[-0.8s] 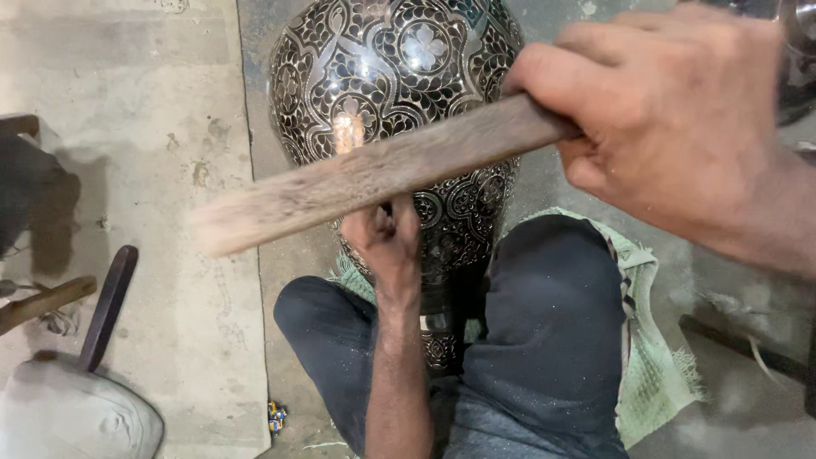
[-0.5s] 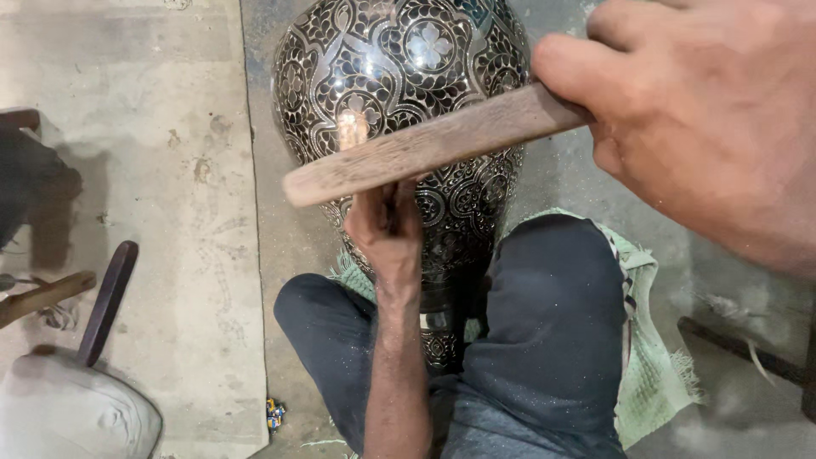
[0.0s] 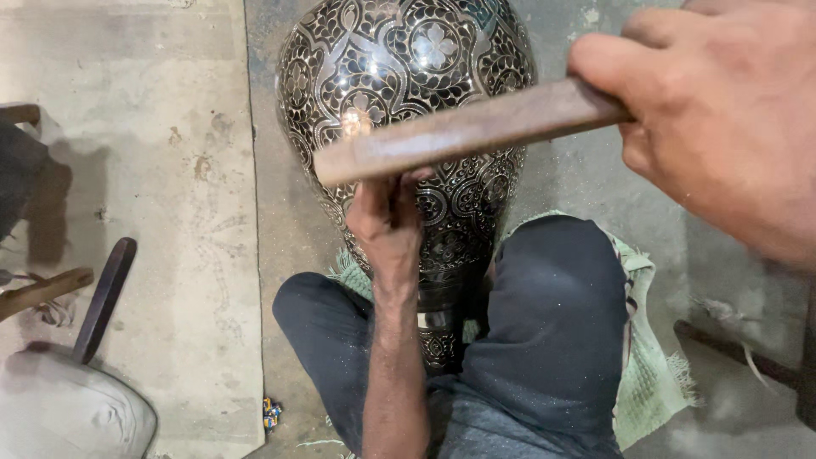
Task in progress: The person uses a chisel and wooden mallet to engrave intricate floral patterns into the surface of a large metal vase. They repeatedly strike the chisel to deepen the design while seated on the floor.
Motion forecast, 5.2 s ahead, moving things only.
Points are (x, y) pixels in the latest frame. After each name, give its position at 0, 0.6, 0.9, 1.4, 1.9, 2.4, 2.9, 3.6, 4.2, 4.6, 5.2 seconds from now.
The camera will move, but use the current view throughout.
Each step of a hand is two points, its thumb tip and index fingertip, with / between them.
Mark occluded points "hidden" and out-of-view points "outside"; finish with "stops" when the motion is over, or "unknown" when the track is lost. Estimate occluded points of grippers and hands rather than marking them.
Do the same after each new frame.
flat wooden mallet stick: (474, 129) (372, 153) (451, 87) (340, 143) (365, 188) (414, 159) (426, 153) (413, 73) (417, 137) (379, 161) (381, 187)
small dark metal chisel: (394, 186) (386, 205) (385, 177) (391, 208) hidden hidden hidden (382, 169) (374, 182) (387, 194) hidden
left hand: (399, 167)/(405, 159) (400, 175)/(391, 164) (408, 174)/(388, 159) (401, 179)/(379, 168) (398, 184)/(394, 187) (396, 183)/(394, 183) (394, 190)/(390, 180) (398, 174)/(386, 151) (395, 185)/(360, 169) (409, 184)/(391, 173) (399, 192)/(391, 186)
right hand: (624, 107)/(599, 78) (582, 107)/(562, 84) (555, 121)/(579, 78) (504, 113)/(494, 70) (519, 109)/(538, 100) (547, 113)/(536, 84) (566, 101)/(555, 81) (576, 88)/(572, 62) (565, 106)/(560, 87) (541, 130)/(524, 97) (524, 129)/(526, 110)

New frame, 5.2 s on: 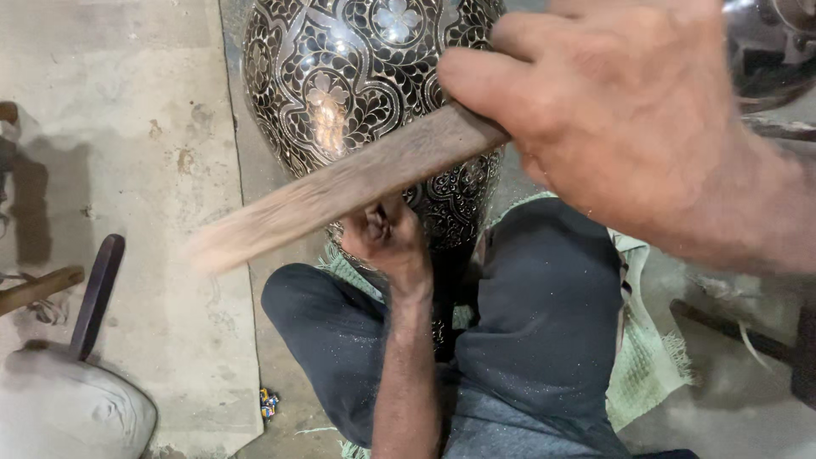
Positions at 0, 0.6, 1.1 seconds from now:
flat wooden mallet stick: (351, 185) (404, 161) (405, 144)
right hand: (503, 115)/(503, 94) (559, 116)/(534, 77) (563, 99)/(536, 65)

